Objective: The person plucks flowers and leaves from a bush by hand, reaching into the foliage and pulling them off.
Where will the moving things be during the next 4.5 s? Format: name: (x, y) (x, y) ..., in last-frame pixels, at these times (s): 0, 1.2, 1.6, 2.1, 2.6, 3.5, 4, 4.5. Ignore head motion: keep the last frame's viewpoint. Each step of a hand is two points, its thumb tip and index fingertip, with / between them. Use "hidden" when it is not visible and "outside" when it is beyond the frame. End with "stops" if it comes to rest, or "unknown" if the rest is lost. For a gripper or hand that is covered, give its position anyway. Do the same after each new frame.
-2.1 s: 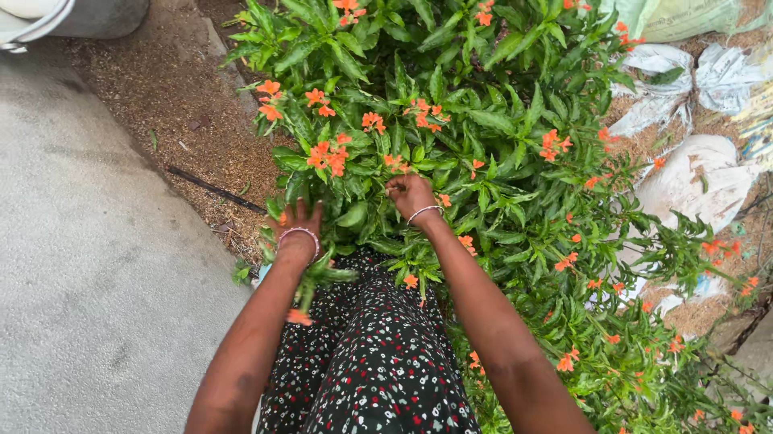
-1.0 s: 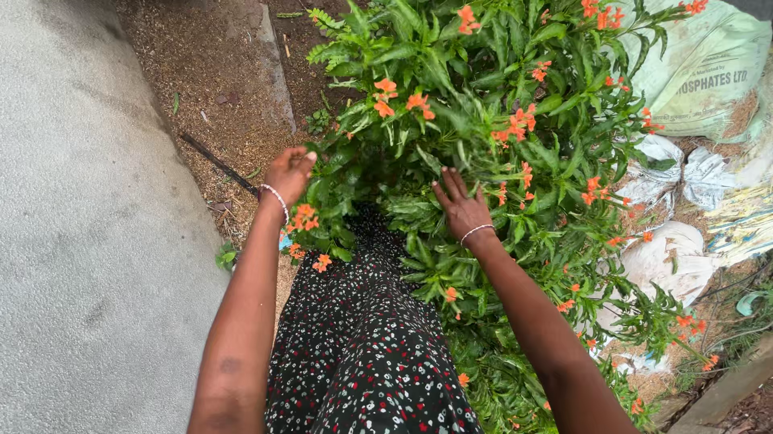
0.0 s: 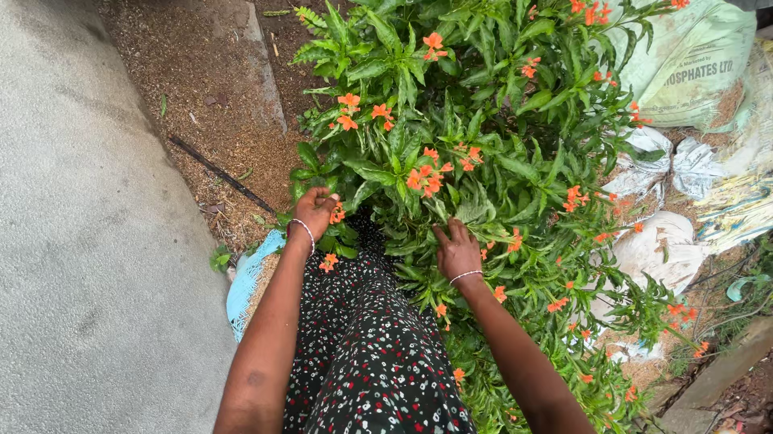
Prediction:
leafy bush with orange flowers: (483, 175) (512, 169) (513, 151) (507, 163) (507, 160) (502, 168) (498, 175) (488, 173)
left hand: (336, 198)/(328, 193) (363, 172)/(370, 173) (435, 222)/(421, 192) (295, 261)/(291, 255) (368, 208)/(363, 196) (384, 226)/(373, 213) (343, 225)/(332, 200) (361, 225)/(362, 209)
right hand: (443, 249)/(435, 225) (371, 287)/(363, 275) (421, 218)/(405, 192) (426, 214)/(406, 194) (420, 212)/(415, 205) (422, 209)/(421, 199) (427, 215)/(418, 207) (415, 214)/(409, 204)

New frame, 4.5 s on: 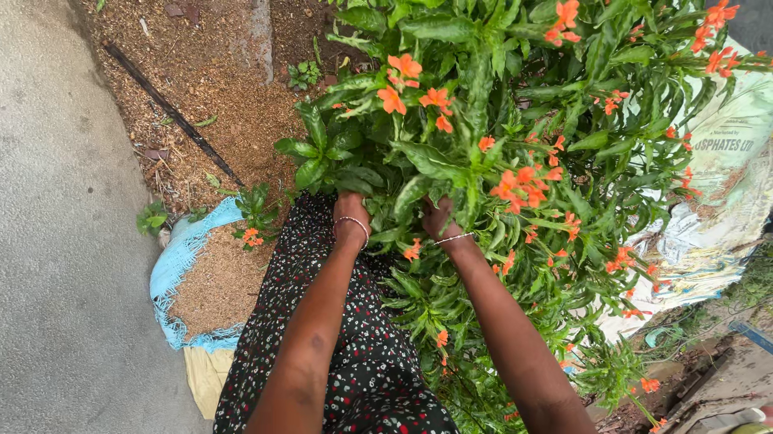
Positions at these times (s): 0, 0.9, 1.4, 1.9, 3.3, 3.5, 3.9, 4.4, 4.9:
leafy bush with orange flowers: (507, 169) (509, 159) (493, 197) (494, 227) (499, 244) (499, 244) (499, 244) (485, 193) (467, 188)
left hand: (363, 212)/(366, 193) (188, 190)/(177, 179) (218, 171)/(174, 132) (449, 303)/(437, 248) (533, 268)/(552, 251) (534, 222)/(546, 217) (516, 200)/(524, 201) (479, 151)/(486, 147) (463, 131)/(454, 109)
right hand: (426, 208)/(421, 195) (383, 225)/(380, 194) (385, 369)/(380, 351) (504, 391)/(507, 375) (514, 361)/(514, 349) (509, 321)/(508, 311) (533, 228)/(536, 217) (503, 185)/(509, 186) (494, 182)/(490, 180)

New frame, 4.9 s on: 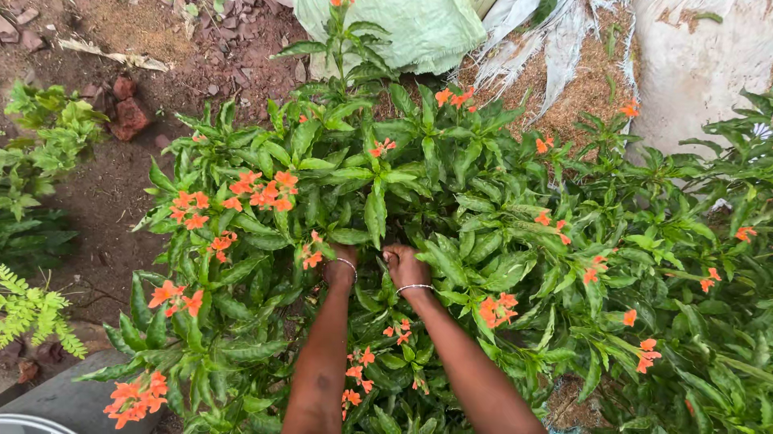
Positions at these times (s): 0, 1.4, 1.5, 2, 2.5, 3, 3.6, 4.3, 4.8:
leafy bush with orange flowers: (405, 253) (397, 280) (397, 281) (400, 291) (390, 284) (392, 271) stops
left hand: (349, 239)/(330, 239) (267, 325)/(249, 305) (271, 344)/(259, 325) (291, 355)/(269, 342) (272, 312)/(227, 290) (279, 329)/(235, 297) (283, 328)/(242, 299) (263, 314)/(226, 294) (268, 317)/(232, 300)
right hand: (388, 253)/(388, 251) (388, 288)/(387, 263) (379, 281)/(380, 262) (271, 330)/(233, 303) (286, 339)/(273, 319) (278, 286)/(288, 267) (257, 261)/(252, 258) (338, 315)/(342, 309) (328, 276)/(324, 271)

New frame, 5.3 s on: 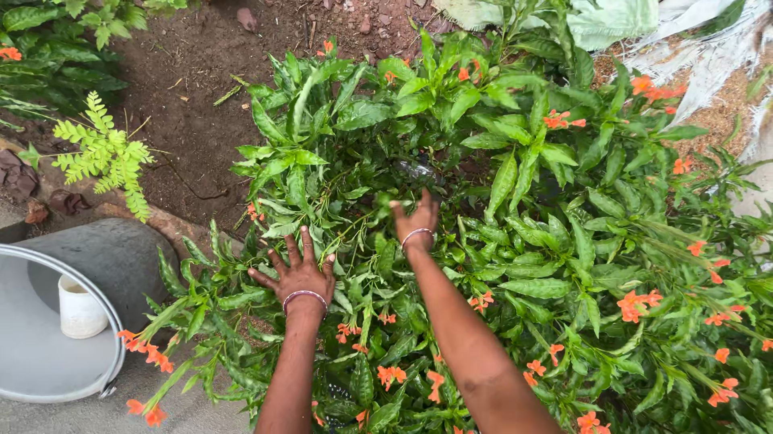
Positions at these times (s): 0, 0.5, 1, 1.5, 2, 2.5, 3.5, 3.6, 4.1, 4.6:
leafy bush with orange flowers: (465, 247) (460, 250) (462, 246) (449, 243) (440, 251) (448, 248) (450, 238) (444, 236) (454, 237) (448, 226)
left hand: (331, 256)/(303, 227) (335, 258)/(308, 228) (349, 264)/(320, 228) (362, 287)/(341, 246) (325, 266)/(318, 240) (441, 209)/(431, 185) (389, 259)/(397, 234) (381, 254)/(388, 235) (343, 258)/(348, 233) (338, 261)/(343, 239)
right hand: (404, 210)/(403, 207) (366, 237)/(365, 230) (379, 202)/(398, 182) (363, 231)/(404, 180) (398, 261)/(425, 216) (394, 270)/(415, 234) (410, 173)/(408, 166) (420, 161)/(426, 156) (391, 192)/(389, 189) (409, 172)/(410, 166)

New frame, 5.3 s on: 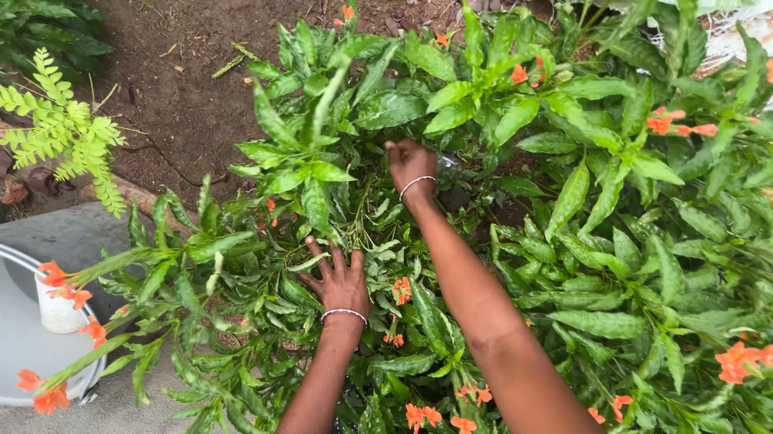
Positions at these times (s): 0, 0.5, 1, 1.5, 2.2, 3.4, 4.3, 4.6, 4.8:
leafy bush with orange flowers: (483, 235) (477, 231) (480, 237) (473, 239) (481, 245) (492, 244) (482, 253) stops
left hand: (351, 281)/(355, 254) (348, 278)/(354, 255) (348, 283)/(353, 259) (344, 288)/(350, 265) (325, 260)/(328, 237) (348, 161)/(340, 163) (345, 182)/(333, 178) (337, 191)/(316, 184) (350, 188)/(332, 181)
right hand: (391, 150)/(394, 148) (365, 143)/(378, 133) (396, 145)/(396, 146) (384, 160)/(382, 153) (340, 240)/(332, 213) (320, 260)/(323, 222) (320, 271)/(323, 231) (318, 268)/(325, 230) (317, 268)/(326, 223)

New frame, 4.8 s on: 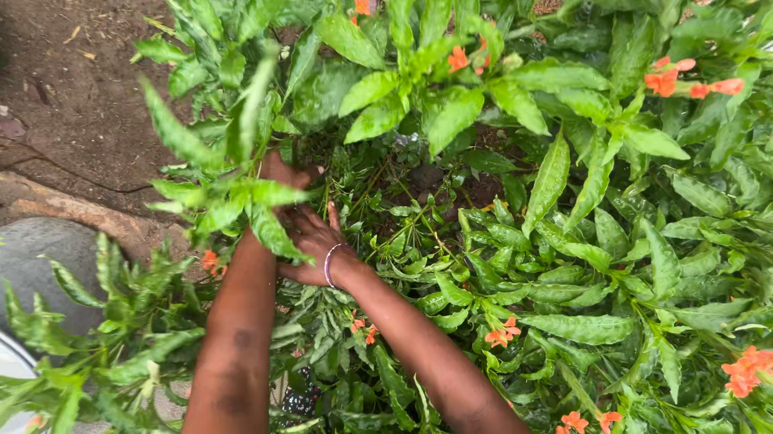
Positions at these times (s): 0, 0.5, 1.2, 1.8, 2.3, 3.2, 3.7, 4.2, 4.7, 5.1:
leafy bush with orange flowers: (459, 223) (458, 224) (462, 225) (457, 274) (486, 313) (488, 278) (480, 269) (450, 220) (450, 229) (448, 234)
left hand: (308, 167)/(288, 160) (308, 145)/(287, 140) (320, 167)/(310, 147) (281, 215)/(267, 188) (424, 295)/(393, 187) (301, 260)/(336, 217) (248, 242)/(210, 203) (268, 256)/(191, 197) (258, 215)/(224, 168) (322, 206)/(279, 144)
right hand: (276, 271)/(279, 217) (286, 270)/(284, 224) (415, 139)/(418, 90) (458, 205)/(462, 185) (272, 411)/(270, 390) (285, 186)/(270, 152) (171, 321)/(167, 281) (325, 104)/(340, 57) (228, 227)/(221, 181) (268, 292)/(257, 265)

